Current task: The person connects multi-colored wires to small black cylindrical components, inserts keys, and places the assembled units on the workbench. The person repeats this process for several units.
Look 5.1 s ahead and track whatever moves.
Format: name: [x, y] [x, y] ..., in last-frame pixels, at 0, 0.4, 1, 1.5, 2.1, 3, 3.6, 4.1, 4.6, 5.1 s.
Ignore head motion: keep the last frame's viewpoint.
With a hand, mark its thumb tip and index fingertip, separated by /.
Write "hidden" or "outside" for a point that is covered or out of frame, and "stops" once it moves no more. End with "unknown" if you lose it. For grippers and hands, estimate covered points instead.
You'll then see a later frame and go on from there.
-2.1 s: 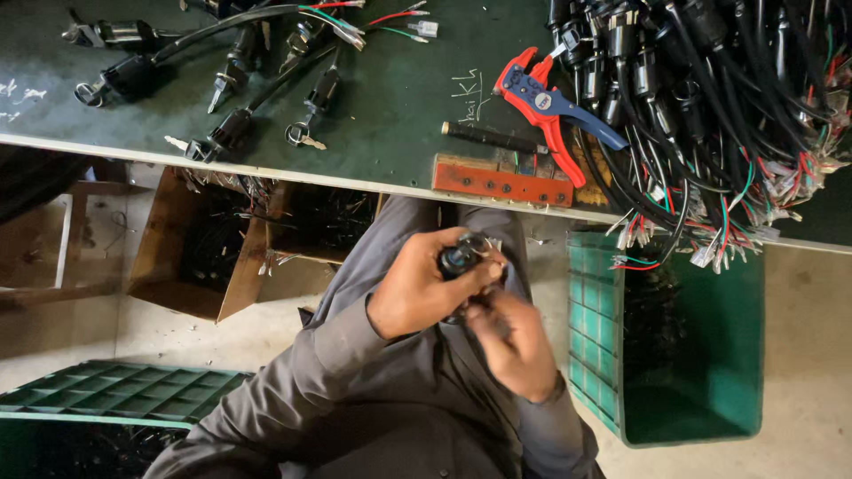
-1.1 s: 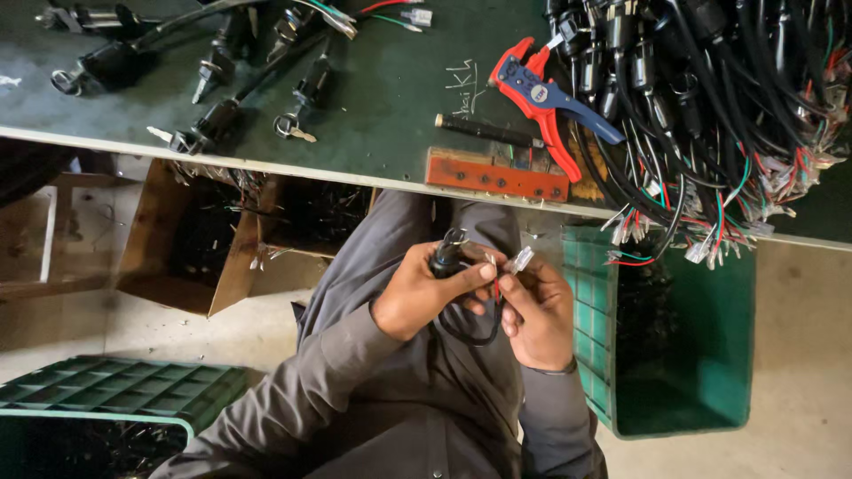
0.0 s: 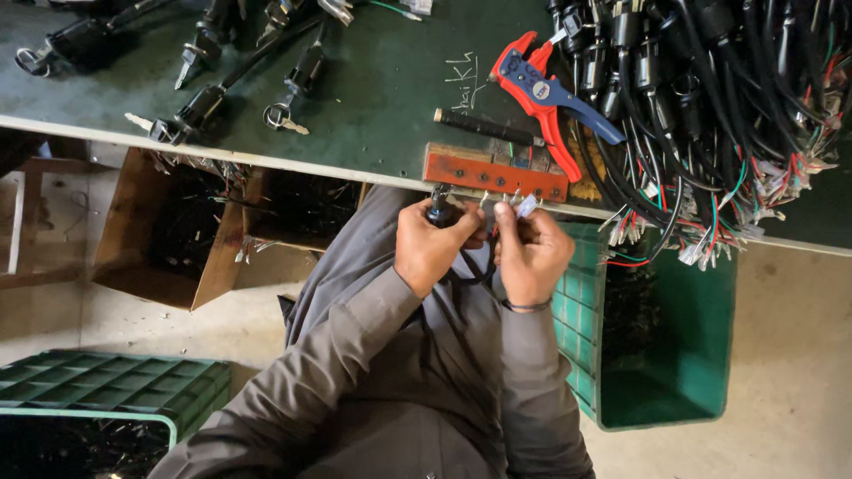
black ignition switch with wires: [442, 217] [442, 215] [464, 215] [461, 215] [449, 216] [494, 301] [506, 293] [483, 289] [487, 283] [504, 301]
keys on a ring: [441, 196] [441, 195] [462, 192] [458, 193] [448, 193] [534, 310] [573, 306] [767, 338] [529, 294] [535, 306]
left hand: [478, 212]/[476, 212] [482, 208]/[482, 207] [503, 209]/[502, 221] [500, 206]/[499, 221] [496, 205]/[497, 208] [481, 316]/[489, 296] [505, 319]/[525, 281] [486, 309]/[503, 279] [482, 299]/[512, 267] [487, 317]/[519, 285]
right hand: [504, 208]/[504, 216] [514, 210]/[526, 208] [520, 206]/[533, 224] [534, 204]/[533, 217] [504, 219]/[493, 216] [510, 313]/[517, 303] [568, 309]/[575, 288] [747, 323]/[727, 304] [542, 304]/[545, 293] [518, 311]/[536, 301]

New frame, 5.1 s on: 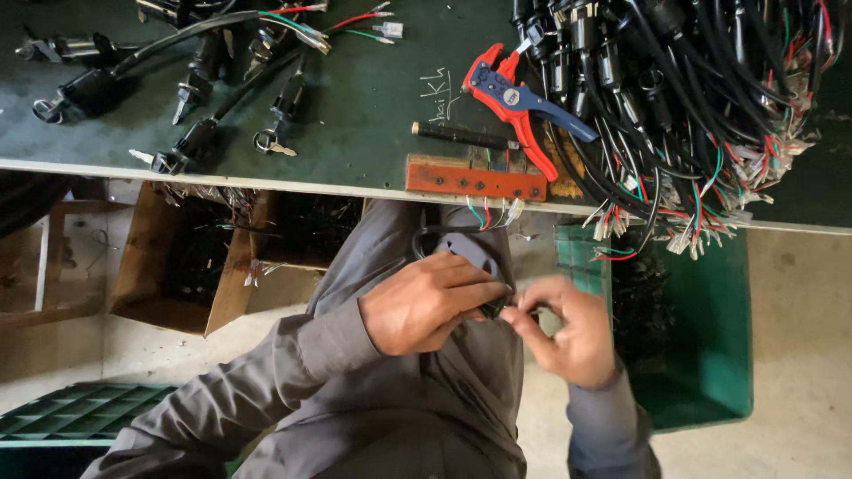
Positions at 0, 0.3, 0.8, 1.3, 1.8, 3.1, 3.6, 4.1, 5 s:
keys on a ring: [522, 309] [517, 319] [516, 325] [518, 325] [515, 328] hidden hidden hidden hidden
left hand: [472, 322]/[500, 288] [482, 331]/[509, 292] [482, 342]/[511, 300] [478, 338]/[504, 297] [456, 331]/[506, 300] [436, 367]/[430, 349] unknown
right hand: [506, 315]/[523, 303] [511, 236]/[507, 230] [501, 210]/[501, 213] [525, 230]/[514, 232] [504, 322]/[509, 340] [833, 68]/[826, 59] [481, 297]/[474, 293] [514, 288]/[517, 265] [485, 316]/[475, 306]

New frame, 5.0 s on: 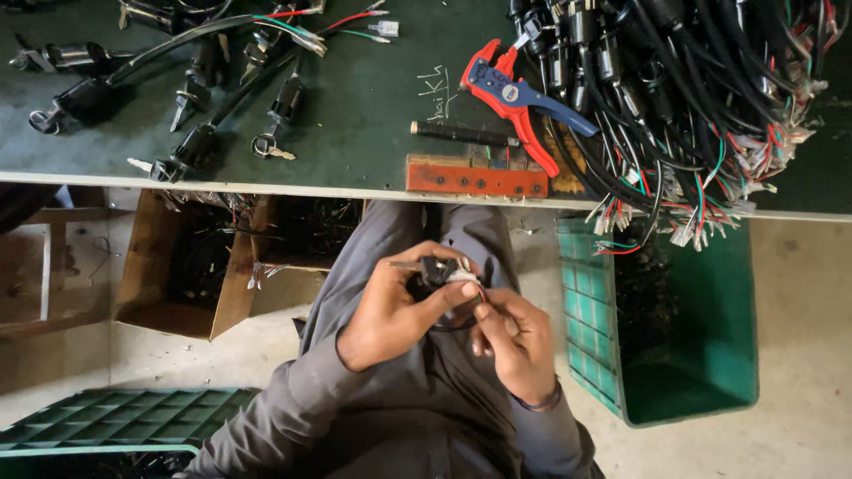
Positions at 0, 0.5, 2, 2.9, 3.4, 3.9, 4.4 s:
black ignition switch with wires: [429, 282] [429, 281] [431, 220] [432, 213] [446, 212] [447, 211] [455, 213]
keys on a ring: [429, 267] [410, 267] [417, 213] [417, 207] [431, 202] [431, 204] [439, 205]
left hand: [469, 290]/[462, 273] [469, 280]/[466, 272] [462, 212]/[463, 213] [460, 200]/[458, 204] [477, 202]/[479, 184] [484, 203]/[480, 196] [497, 209]/[495, 198]
right hand: [484, 305]/[474, 295] [495, 292]/[492, 285] [480, 212]/[486, 223] [495, 216]/[498, 213] [495, 212]/[498, 208] [491, 216]/[495, 205] [501, 210]/[500, 205]

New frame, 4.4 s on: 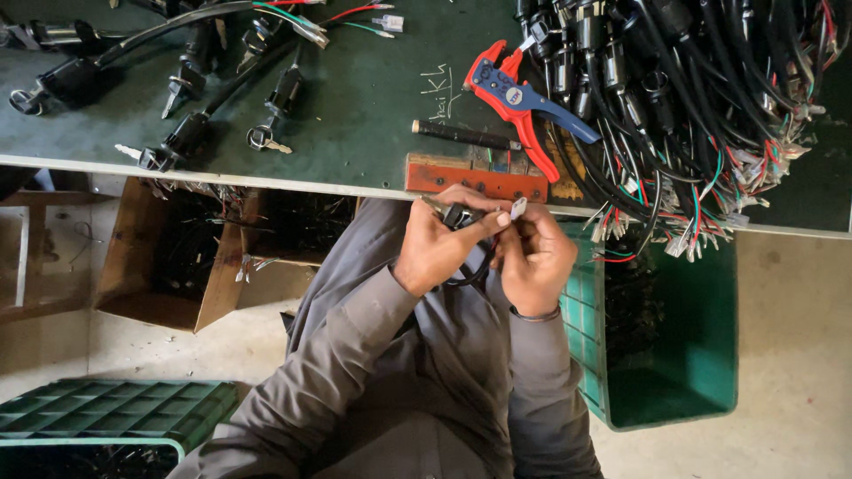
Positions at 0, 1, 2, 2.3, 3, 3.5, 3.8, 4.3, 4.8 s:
black ignition switch with wires: [461, 220] [454, 225] [451, 219] [451, 217] [448, 221] [445, 219] [444, 220] [486, 338] [489, 312]
keys on a ring: [445, 212] [436, 215] [432, 211] [433, 210] [432, 212] [432, 212] [434, 213] [471, 264] [507, 315]
left hand: [503, 217]/[503, 206] [485, 220]/[482, 232] [480, 213]/[477, 218] [481, 214]/[476, 217] [482, 214]/[478, 214] [474, 215]/[467, 220] [474, 210]/[461, 211] [489, 363]/[515, 342] [469, 323]/[485, 304]
right hand: [506, 218]/[506, 212] [508, 219]/[515, 225] [535, 214]/[521, 227] [524, 213]/[511, 228] [525, 213]/[503, 228] [490, 215]/[472, 228] [488, 214]/[469, 225] [503, 204]/[485, 208] [487, 328]/[489, 318]

